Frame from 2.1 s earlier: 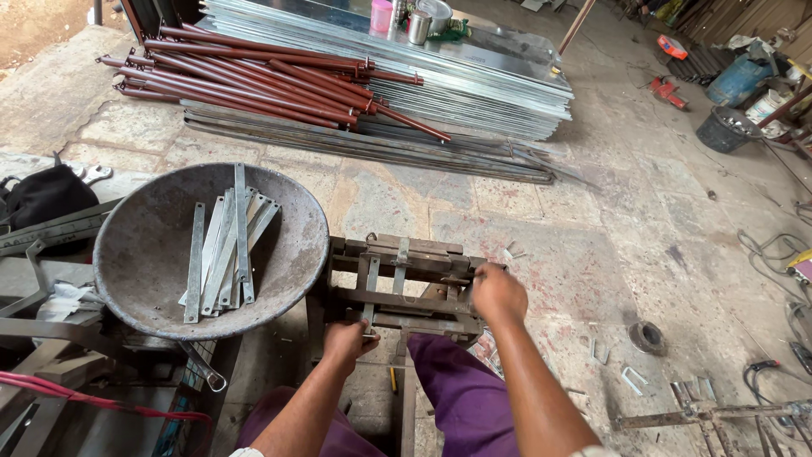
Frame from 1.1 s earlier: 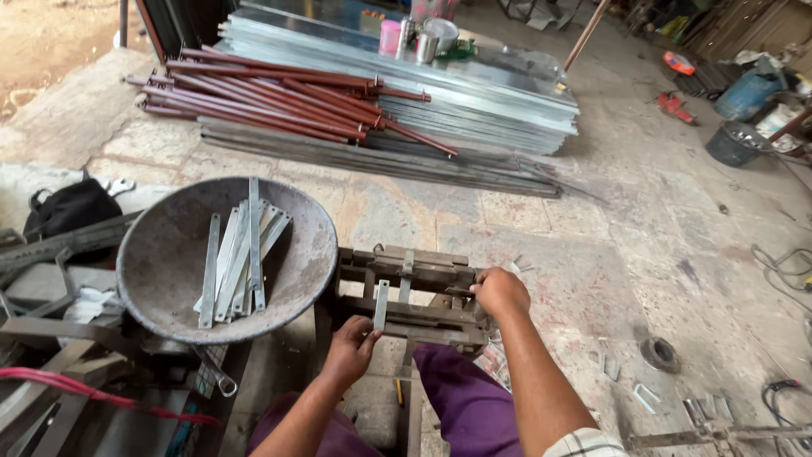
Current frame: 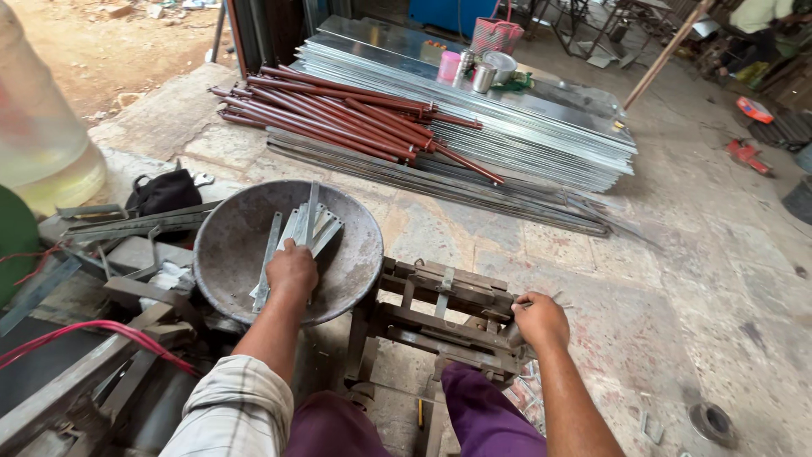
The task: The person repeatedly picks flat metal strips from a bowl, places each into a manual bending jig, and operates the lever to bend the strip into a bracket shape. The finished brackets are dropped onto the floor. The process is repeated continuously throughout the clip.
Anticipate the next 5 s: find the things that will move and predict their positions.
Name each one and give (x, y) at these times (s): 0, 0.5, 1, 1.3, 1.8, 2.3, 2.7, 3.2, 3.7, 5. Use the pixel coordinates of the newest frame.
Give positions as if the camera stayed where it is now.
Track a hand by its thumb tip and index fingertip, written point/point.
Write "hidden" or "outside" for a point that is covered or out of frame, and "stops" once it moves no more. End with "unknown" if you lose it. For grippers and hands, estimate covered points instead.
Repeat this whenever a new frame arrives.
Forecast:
bending jig lever: (514, 329) (514, 325) (518, 328) (518, 327) (515, 325) (513, 328) (508, 369) (506, 329) (513, 316) (517, 346)
flat metal strip: (311, 222) (410, 282) (405, 367) (407, 329) (410, 331) (409, 329) (403, 350) (407, 324) (397, 359) (415, 313)
left hand: (313, 265)/(304, 259) (391, 342)/(393, 344) (394, 403)/(396, 393) (397, 371)/(400, 356) (397, 371)/(401, 357) (397, 368)/(402, 355) (384, 353)/(387, 343) (411, 344)/(405, 336) (389, 375)/(393, 374) (401, 330)/(403, 338)
right hand: (514, 307)/(517, 304) (517, 302)/(519, 300) (521, 304)/(525, 302) (521, 303)/(523, 300) (517, 301)/(519, 299) (515, 319)/(517, 316) (489, 400)/(487, 393) (513, 312)/(514, 305) (519, 295)/(522, 291) (508, 362)/(511, 358)

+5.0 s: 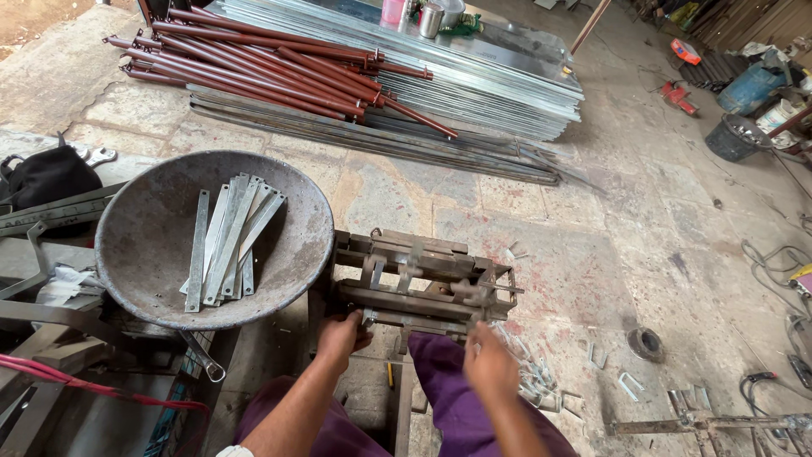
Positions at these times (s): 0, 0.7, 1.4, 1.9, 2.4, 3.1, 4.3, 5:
bending jig lever: (478, 320) (477, 305) (468, 299) (470, 301) (471, 297) (473, 300) (469, 299) (470, 339)
flat metal strip: hidden hidden hidden (222, 230) (346, 342) (363, 321) (363, 309) (359, 333)
left hand: (359, 314)/(361, 321) (370, 324)/(368, 332) (428, 358)/(435, 347) (226, 264)/(230, 266) (346, 374)/(345, 369) (357, 351)/(355, 351) (360, 326)/(358, 325) (349, 319)/(344, 318)
right hand: (470, 338)/(473, 332) (474, 285)/(479, 281) (470, 276)/(472, 273) (472, 277)/(474, 275) (472, 274)/(476, 272) (476, 273)/(478, 272) (474, 272)/(476, 271) (452, 374)/(450, 368)

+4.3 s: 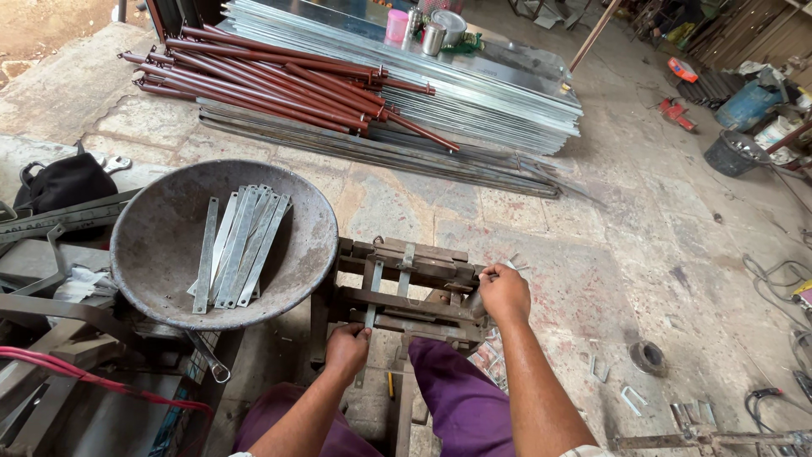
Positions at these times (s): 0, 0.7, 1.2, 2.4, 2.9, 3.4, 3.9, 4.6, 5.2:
bending jig lever: (477, 302) (477, 342) (477, 316) (477, 304) (477, 302) (476, 300) (482, 305) (486, 307) (490, 299)
flat metal strip: (372, 311) (367, 335) (374, 321) (366, 350) (372, 315) (371, 302) (374, 298) (388, 299) (507, 372)
left hand: (369, 328)/(366, 327) (358, 321)/(353, 320) (372, 341)/(374, 326) (365, 365)/(369, 372) (367, 333)/(366, 336) (364, 325)/(366, 328) (367, 322)/(369, 327) (381, 320)/(380, 321) (508, 393)/(508, 358)
right hand: (482, 276)/(484, 275) (459, 376)/(457, 371) (479, 295)/(483, 291) (480, 276)/(484, 273) (481, 275)/(484, 275) (481, 274)/(483, 274) (481, 311)/(481, 315) (484, 287)/(490, 282) (483, 275)/(487, 274)

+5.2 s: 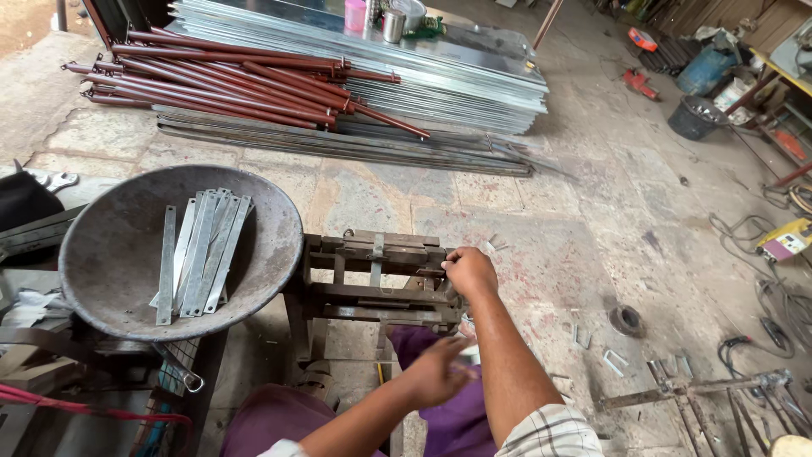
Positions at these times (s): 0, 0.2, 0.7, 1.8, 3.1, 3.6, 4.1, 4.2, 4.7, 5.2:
bending jig lever: (452, 287) (450, 289) (442, 296) (444, 295) (446, 304) (448, 298) (440, 290) stops
flat metal strip: (227, 254) (227, 254) (225, 242) (340, 361) (340, 316) (343, 319) (316, 331) (300, 346) (339, 348) (340, 299)
left hand: (471, 374)/(470, 341) (448, 371)/(460, 361) (214, 285)/(213, 282) (333, 403)/(337, 401) (330, 347)/(334, 339) (330, 345)/(335, 312) (308, 350)/(308, 343) (291, 352)/(292, 338) (338, 365)/(341, 375) (337, 321)/(338, 325)
right hand: (442, 265)/(447, 263) (444, 269)/(450, 265) (436, 271)/(439, 272) (444, 269)/(447, 269) (442, 320)/(443, 321) (445, 309)/(452, 311) (440, 267)/(445, 267) (439, 266)/(444, 266) stops

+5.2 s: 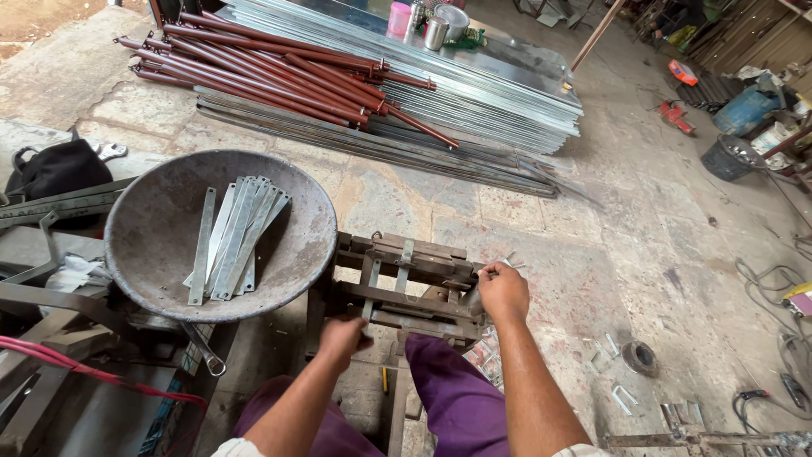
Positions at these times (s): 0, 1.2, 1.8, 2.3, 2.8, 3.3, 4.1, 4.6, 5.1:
bending jig lever: (476, 298) (474, 300) (482, 333) (478, 305) (470, 295) stops
flat metal strip: (370, 297) (370, 297) (371, 302) (363, 321) hidden hidden hidden hidden hidden
flat metal strip: hidden hidden hidden hidden hidden (258, 223) (357, 360) (370, 308) (369, 298)
left hand: (366, 319)/(366, 323) (365, 317)/(365, 327) (360, 334)/(360, 315) (356, 349)/(355, 346) (483, 381)/(488, 349) (252, 257)/(254, 258) (351, 380)/(349, 375) (359, 341)/(357, 334) (361, 331)/(360, 323)
right hand: (481, 272)/(483, 273) (479, 282)/(481, 284) (470, 343)/(467, 343) (472, 276)/(479, 279) (464, 273)/(472, 273) (469, 276)/(476, 278) stops

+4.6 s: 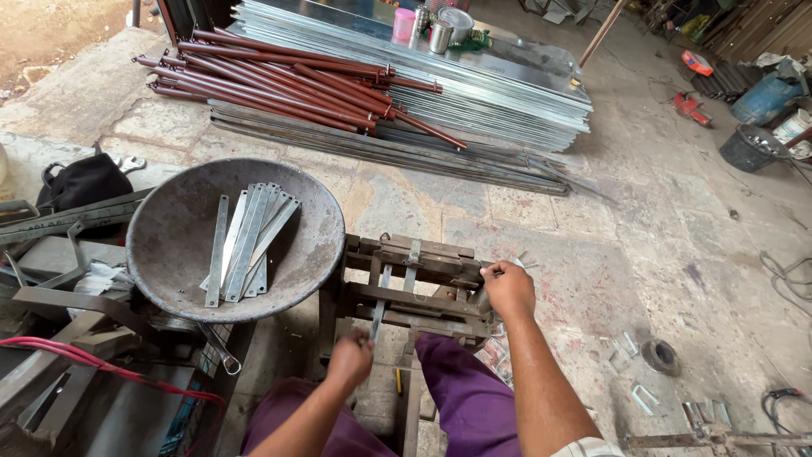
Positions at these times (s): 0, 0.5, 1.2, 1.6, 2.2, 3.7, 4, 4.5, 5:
bending jig lever: (481, 297) (480, 298) (492, 334) (485, 301) (485, 298) (484, 293) (479, 340) (491, 301) (477, 295)
flat metal strip: (379, 308) (378, 299) (381, 331) (382, 317) (359, 334) (378, 293) (378, 299) (392, 299) (474, 365)
left hand: (369, 341)/(367, 334) (370, 331)/(369, 323) (369, 336)/(377, 308) (383, 331)/(381, 323) (352, 353)/(355, 347) (368, 317)/(370, 319) (362, 329)/(360, 317) (390, 319)/(387, 325) (451, 375)/(452, 364)
right hand: (483, 271)/(488, 276) (479, 271)/(485, 275) (472, 352)/(473, 353) (480, 274)/(486, 277) (486, 272)/(490, 276) (481, 294)/(486, 300) (452, 364)/(458, 355) (497, 302)/(488, 299) (476, 294)/(471, 283)

